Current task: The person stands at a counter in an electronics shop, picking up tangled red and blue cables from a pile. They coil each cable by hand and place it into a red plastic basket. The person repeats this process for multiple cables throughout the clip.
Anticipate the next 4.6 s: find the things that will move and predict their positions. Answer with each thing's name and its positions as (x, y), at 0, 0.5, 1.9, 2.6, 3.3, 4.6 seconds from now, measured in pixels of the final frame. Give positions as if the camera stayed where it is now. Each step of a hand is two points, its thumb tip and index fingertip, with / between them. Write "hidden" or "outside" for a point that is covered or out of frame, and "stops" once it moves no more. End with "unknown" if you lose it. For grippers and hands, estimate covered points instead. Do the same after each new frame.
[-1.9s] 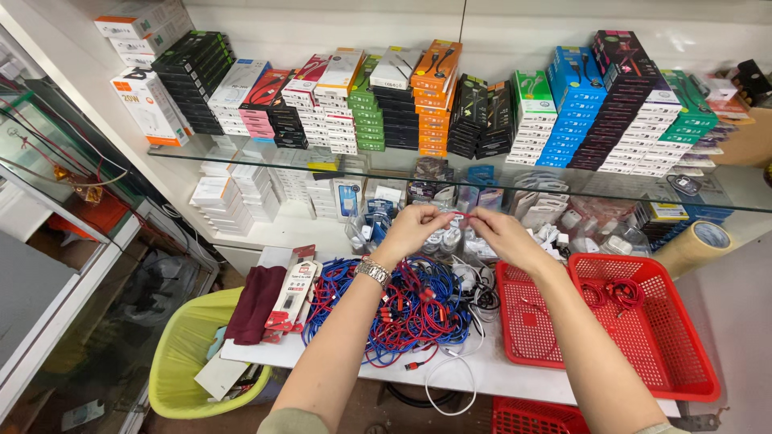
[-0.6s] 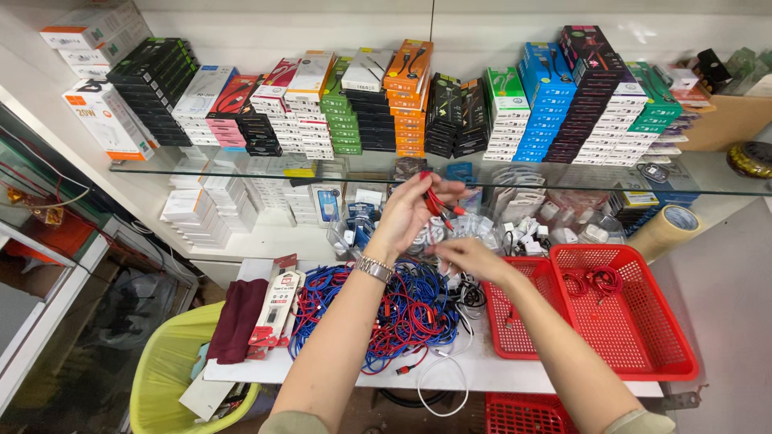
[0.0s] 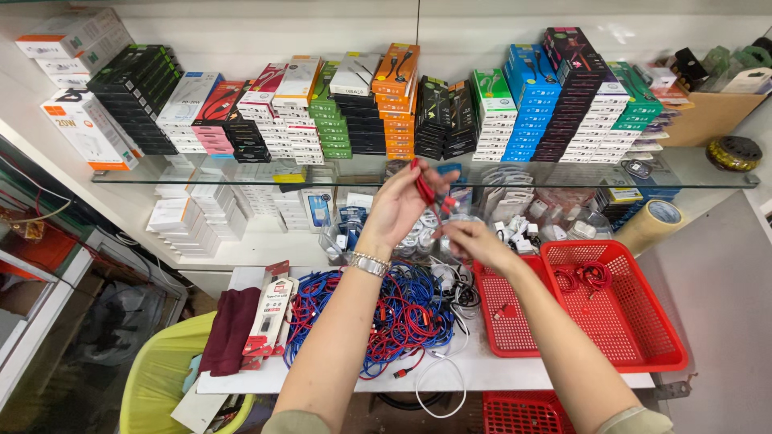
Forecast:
red braided charging cable: (426, 189) (385, 205) (443, 202) (479, 233) (556, 259) (580, 276)
left hand: (414, 171)/(427, 173) (398, 223)/(393, 219) (466, 212)/(463, 215) (485, 218)/(491, 224) (540, 255)/(546, 255) (582, 266)/(574, 260)
right hand: (445, 231)/(435, 240) (526, 209)/(517, 212) (453, 272)/(443, 273) (498, 242)/(491, 240) (581, 275)/(576, 265) (581, 282)/(572, 285)

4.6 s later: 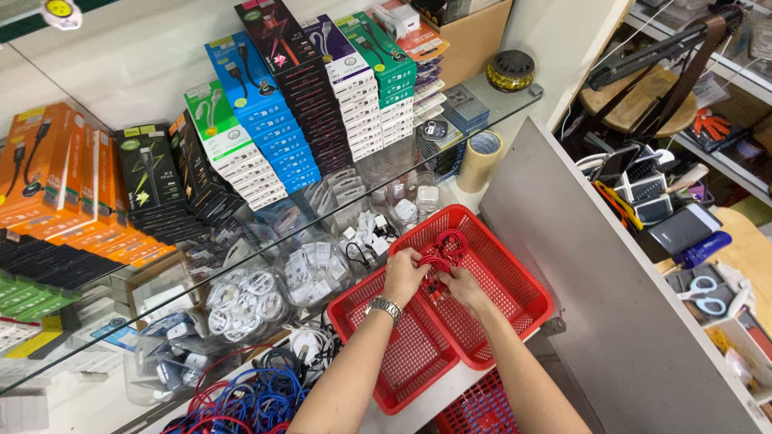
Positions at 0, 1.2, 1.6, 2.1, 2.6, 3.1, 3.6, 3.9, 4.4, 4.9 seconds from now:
red braided charging cable: hidden hidden hidden hidden hidden hidden outside outside (239, 335) (234, 318)
left hand: (427, 266)/(419, 261) (322, 274)/(325, 268) (224, 351)/(228, 345) (224, 389)/(228, 368) (226, 401)/(215, 379) outside (240, 415)/(238, 375) (241, 386)/(239, 371) (237, 405)/(221, 377) (245, 375)/(250, 363)
right hand: (437, 274)/(432, 278) (328, 276)/(331, 266) (270, 368)/(271, 355) (257, 376)/(255, 362) (280, 413)/(275, 379) (307, 423)/(297, 417) (331, 430)/(308, 420) (313, 420)/(313, 411) (235, 299)/(242, 305) (261, 267)/(256, 269)

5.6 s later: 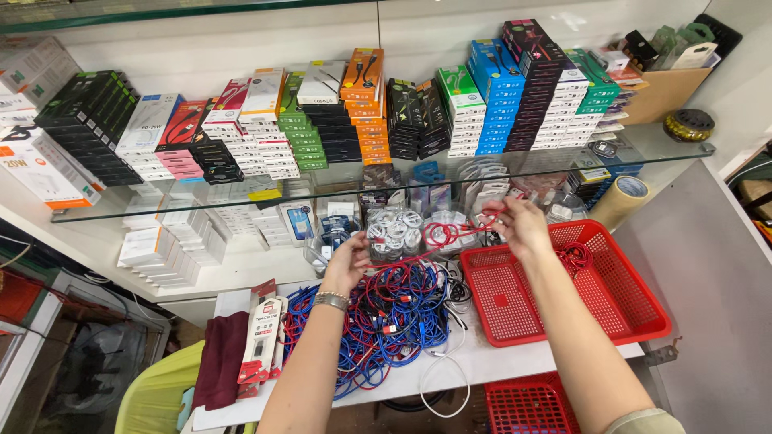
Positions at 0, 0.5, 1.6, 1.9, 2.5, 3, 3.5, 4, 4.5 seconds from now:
red braided charging cable: (449, 234) (461, 227) (426, 223) (436, 234) (412, 228) (402, 229) (387, 230) (418, 201) (401, 232)
left hand: (361, 244)/(364, 233) (445, 228)/(442, 225) (395, 225)/(404, 232) (416, 213)/(415, 213) (388, 214)/(390, 209) (404, 240)/(405, 250) (346, 210)/(350, 212) (377, 219)/(380, 220) (337, 237)/(337, 237)
right hand: (511, 197)/(505, 199) (464, 198)/(460, 202) (446, 221)/(435, 225) (448, 209)/(444, 199) (392, 256)/(387, 251) (408, 213)/(409, 210) (422, 254)/(422, 259) (441, 203)/(434, 211) (471, 231)/(471, 227)

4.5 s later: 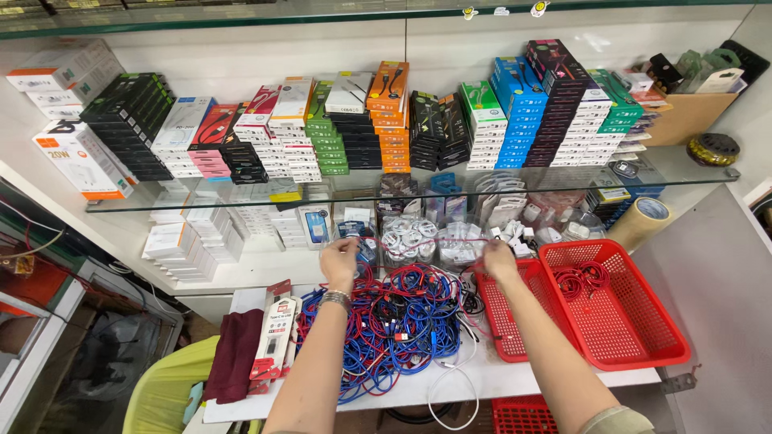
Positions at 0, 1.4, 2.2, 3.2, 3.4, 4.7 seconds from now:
red braided charging cable: (416, 241) (442, 217) (424, 240) (423, 244) (386, 225) (376, 223)
left hand: (353, 241)/(354, 242) (420, 230)/(430, 245) (409, 233)/(419, 256) (386, 262)/(382, 276) (366, 208)/(377, 217) (354, 205)/(361, 217)
right hand: (486, 246)/(487, 241) (470, 212)/(468, 216) (448, 214)/(445, 213) (485, 205)/(482, 212) (465, 234)/(464, 239) (497, 231)/(497, 227)

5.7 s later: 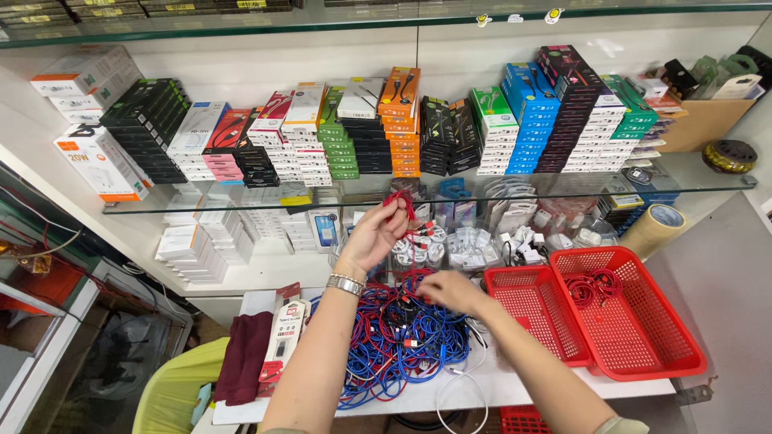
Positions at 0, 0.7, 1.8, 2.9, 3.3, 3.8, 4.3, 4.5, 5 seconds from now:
red braided charging cable: (402, 207) (418, 249) (441, 253) (609, 282) (606, 292) (603, 288) (610, 283) (609, 290) (609, 290)
left hand: (392, 202)/(401, 209) (409, 229)/(411, 238) (436, 242)/(429, 236) (609, 281)/(601, 264) (609, 285)/(604, 276) (581, 277)/(583, 278) (582, 283)/(585, 284) (581, 270)/(580, 268) (486, 248)/(488, 247)
right hand: (420, 289)/(419, 293) (435, 232)/(423, 230) (438, 256)/(431, 270) (636, 291)/(631, 287) (620, 303)/(616, 298) (588, 313)/(586, 311) (591, 295)/(592, 291) (584, 279)/(583, 278) (495, 248)/(491, 246)

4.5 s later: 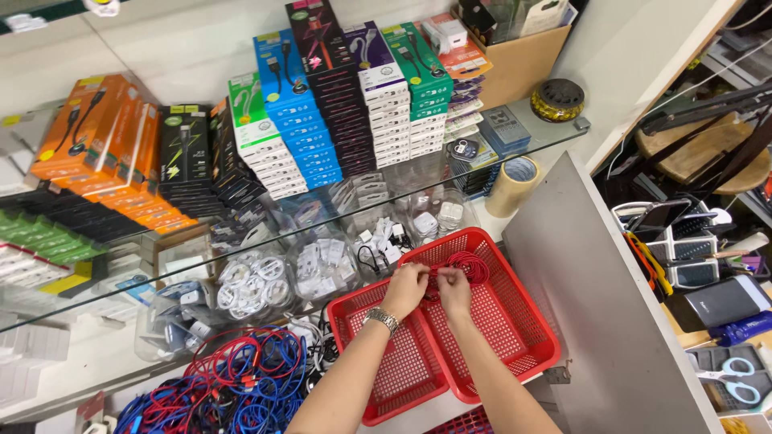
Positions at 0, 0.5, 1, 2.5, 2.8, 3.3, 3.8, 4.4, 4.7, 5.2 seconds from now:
blue braided charging cable: hidden hidden hidden (300, 403) (350, 392) (282, 337) (317, 277) (370, 323) (329, 259) (310, 264)
left hand: (425, 275)/(426, 271) (302, 292)/(308, 286) (178, 348)/(189, 341) (247, 401)/(253, 377) (245, 376)/(243, 340) (272, 338)/(263, 306) (280, 350)/(289, 349) (185, 304)/(211, 305) (227, 372)/(221, 354) (292, 310)/(294, 308)
right hand: (440, 274)/(440, 270) (326, 277)/(323, 274) (223, 381)/(227, 379) (292, 383)/(298, 382) (294, 357)/(304, 361) (273, 294)/(281, 302) (374, 185)/(369, 200) (364, 304)/(369, 300) (364, 225)/(360, 233) (329, 234)/(321, 244)

